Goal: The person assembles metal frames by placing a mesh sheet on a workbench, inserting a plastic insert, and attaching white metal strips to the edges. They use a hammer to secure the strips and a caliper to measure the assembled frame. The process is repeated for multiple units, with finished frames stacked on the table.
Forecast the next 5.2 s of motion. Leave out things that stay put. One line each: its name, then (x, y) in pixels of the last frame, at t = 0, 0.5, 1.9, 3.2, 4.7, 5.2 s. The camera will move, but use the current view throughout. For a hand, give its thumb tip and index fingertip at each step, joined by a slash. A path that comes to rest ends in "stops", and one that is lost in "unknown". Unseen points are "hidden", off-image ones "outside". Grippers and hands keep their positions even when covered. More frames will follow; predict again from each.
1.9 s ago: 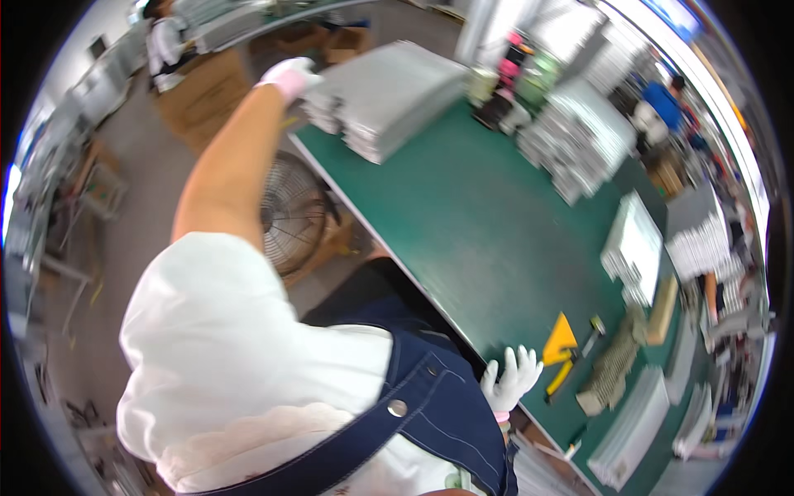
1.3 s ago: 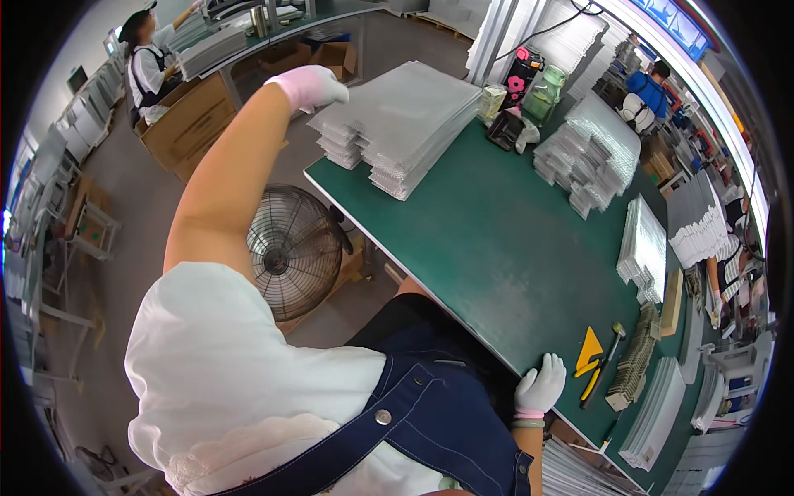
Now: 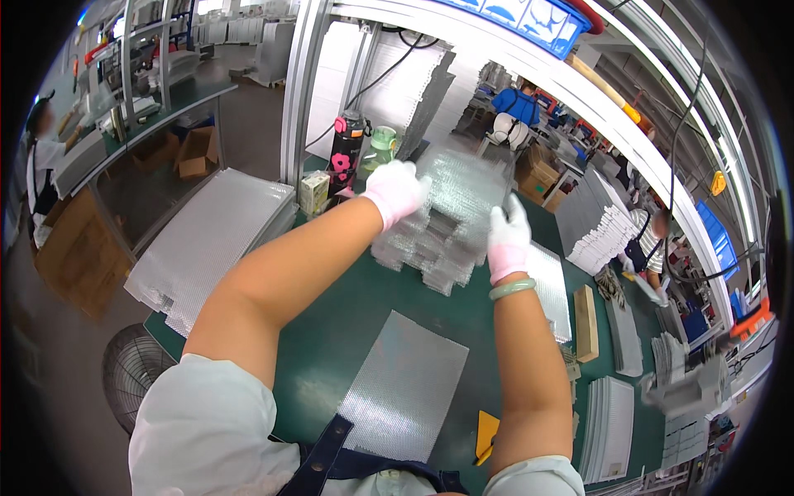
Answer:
silver notched mesh sheet: (463, 184) (493, 163) (405, 399) stops
left hand: (424, 177)/(406, 175) (422, 175)/(419, 171) (371, 411)/(349, 383) (367, 403)/(376, 375) (387, 403)/(389, 365) (386, 402)/(390, 364)
right hand: (494, 208)/(512, 194) (539, 234)/(547, 220) (424, 451)/(443, 447) (404, 417)/(442, 396) (537, 294)/(558, 299) (531, 292)/(554, 298)

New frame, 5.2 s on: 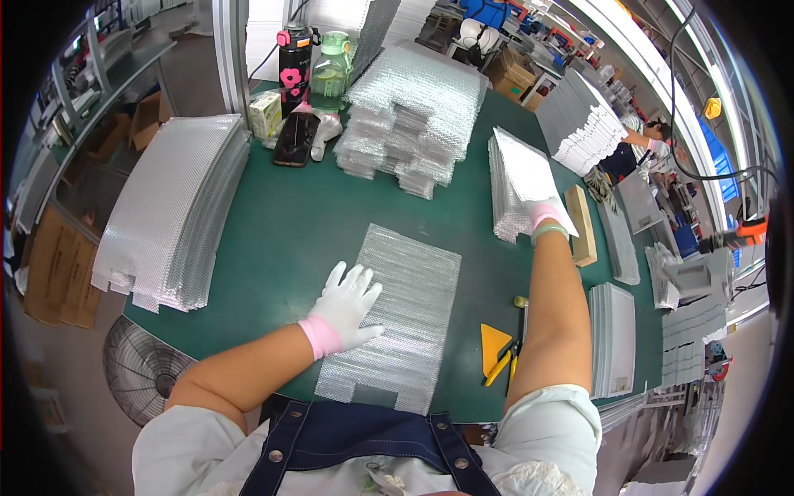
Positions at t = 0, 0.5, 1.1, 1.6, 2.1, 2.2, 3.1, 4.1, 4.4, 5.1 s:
silver notched mesh sheet: (531, 177) (522, 172) (521, 168) (568, 138) (519, 249) (465, 320) (387, 358) (396, 356) (405, 365) (386, 346)
left hand: (380, 329)/(377, 285) (380, 330)/(375, 286) (379, 330)/(375, 286) (372, 320)/(376, 283) (385, 328)/(393, 280) (418, 372)/(431, 311) (357, 336)/(335, 302) (349, 330)/(327, 305) (333, 318)/(333, 324) (349, 347)/(331, 340)
right hand: (520, 194)/(545, 200) (520, 193)/(533, 200) (522, 185)/(543, 192) (608, 171)/(618, 184) (556, 378)/(568, 350) (497, 406)/(532, 380) (418, 381)/(450, 362) (425, 403)/(454, 389) (451, 403)/(469, 386) (427, 370)/(445, 364)

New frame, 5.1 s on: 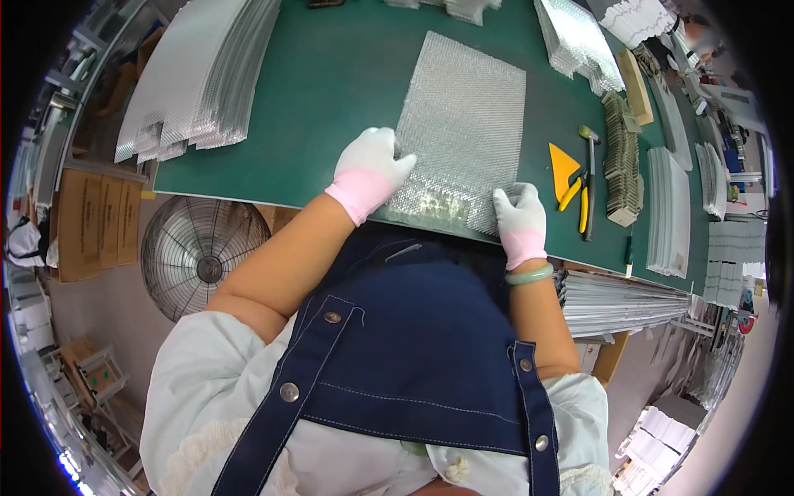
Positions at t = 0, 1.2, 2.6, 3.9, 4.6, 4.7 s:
silver notched mesh sheet: (459, 131) (462, 125) (464, 143) (462, 167) stops
grey-green plastic insert: hidden hidden (601, 230) (456, 246) (454, 239) (456, 239)
left hand: (412, 158)/(389, 156) (430, 195)/(446, 186) (400, 210)/(410, 220) (423, 225)/(431, 225) (429, 236)/(440, 238) (432, 241)/(442, 243)
right hand: (496, 192)/(513, 189) (474, 204)/(461, 188) (602, 247)/(611, 223) (461, 255)/(455, 245) stops

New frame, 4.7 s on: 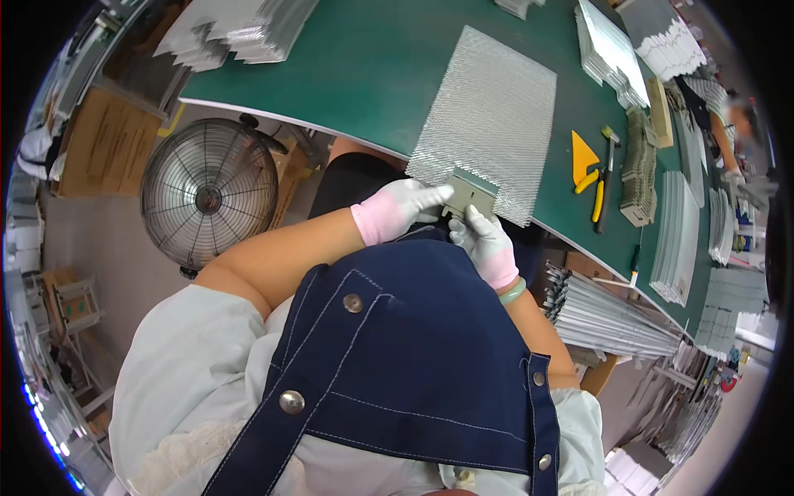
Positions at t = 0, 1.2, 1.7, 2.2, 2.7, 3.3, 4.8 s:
silver notched mesh sheet: (488, 124) (496, 121) (497, 118) (494, 129) (496, 132) (497, 129) (504, 113)
grey-green plastic insert: (469, 198) (472, 197) (481, 186) (480, 206) (483, 210) (480, 209) hidden
left hand: (446, 191)/(454, 200) (480, 174)/(507, 147) (486, 160)/(508, 143) (483, 180)/(506, 160) (487, 184)/(507, 161) (503, 194)/(508, 154) (521, 263)/(555, 223)
right hand: (472, 209)/(468, 202) (476, 201)/(450, 212) (485, 186)/(466, 196) (486, 206)/(462, 209) (485, 213)/(468, 213) (480, 212)/(464, 217) (583, 325)/(576, 319)

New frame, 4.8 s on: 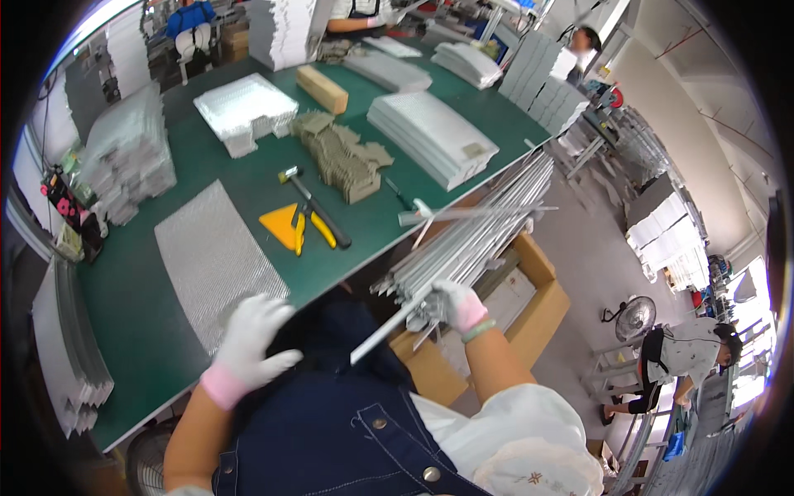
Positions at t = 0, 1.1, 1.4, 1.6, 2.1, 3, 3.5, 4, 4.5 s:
silver notched mesh sheet: (221, 263) (221, 263) (221, 263) (221, 263) (221, 263) (215, 289) (211, 283) stops
white metal frame strip: (391, 326) (261, 404) (293, 369) (289, 376) (289, 387) (280, 376) stops
left hand: (301, 361)/(287, 311) (153, 335)/(173, 316) (198, 321)/(187, 318) (185, 335)/(180, 340) (213, 380)/(224, 378) (232, 373)/(241, 371) (219, 364)/(223, 359) (220, 366)/(223, 360) (223, 369)/(229, 366)
right hand: (437, 286)/(428, 290) (348, 291)/(355, 242) (277, 264)/(273, 251) (281, 269)/(284, 257) (299, 318)/(304, 305) (304, 308)/(296, 311) (294, 307)/(288, 307) (297, 316)/(290, 310) (300, 309)/(288, 303)

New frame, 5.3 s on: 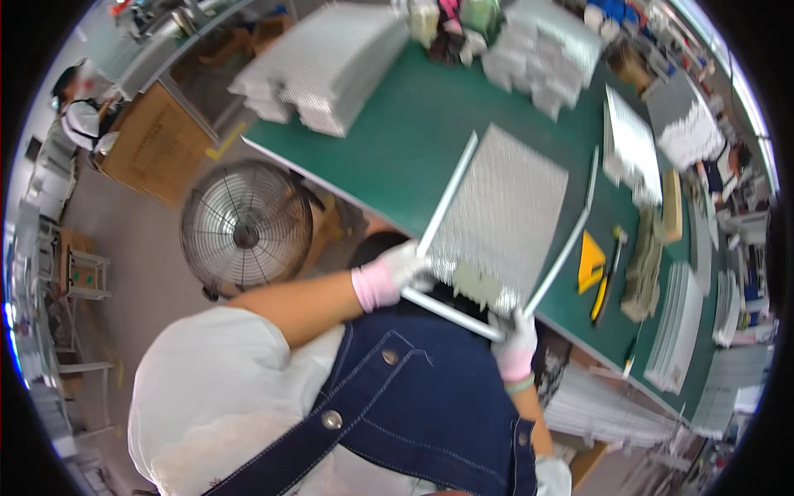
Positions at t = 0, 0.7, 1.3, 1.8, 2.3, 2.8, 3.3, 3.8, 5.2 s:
silver notched mesh sheet: (499, 217) (522, 230) (540, 225) (548, 235) (551, 234) (550, 237) (552, 234) (558, 242) (549, 238)
grey-green plastic insert: (476, 284) (473, 287) (473, 287) (471, 290) (465, 290) (457, 290) (459, 290) (466, 291) (457, 286)
white metal frame strip: (452, 315) (448, 316) (449, 313) (445, 315) (442, 313) (435, 310) (439, 312) (443, 313) (434, 305)
left hand: (437, 263)/(446, 249) (428, 259)/(439, 251) (428, 258)/(439, 248) (427, 260)/(434, 248) (416, 263)/(419, 256) (412, 257)/(419, 242) (417, 258)/(416, 245) (426, 259)/(427, 248) (415, 254)/(420, 240)
right hand: (508, 313)/(508, 302) (514, 305)/(511, 296) (509, 300)/(507, 293) (508, 300)/(503, 294) (501, 302)/(493, 297) (498, 302)/(488, 290) (498, 299)/(487, 290) (506, 297)/(492, 292) (499, 290)/(486, 284)

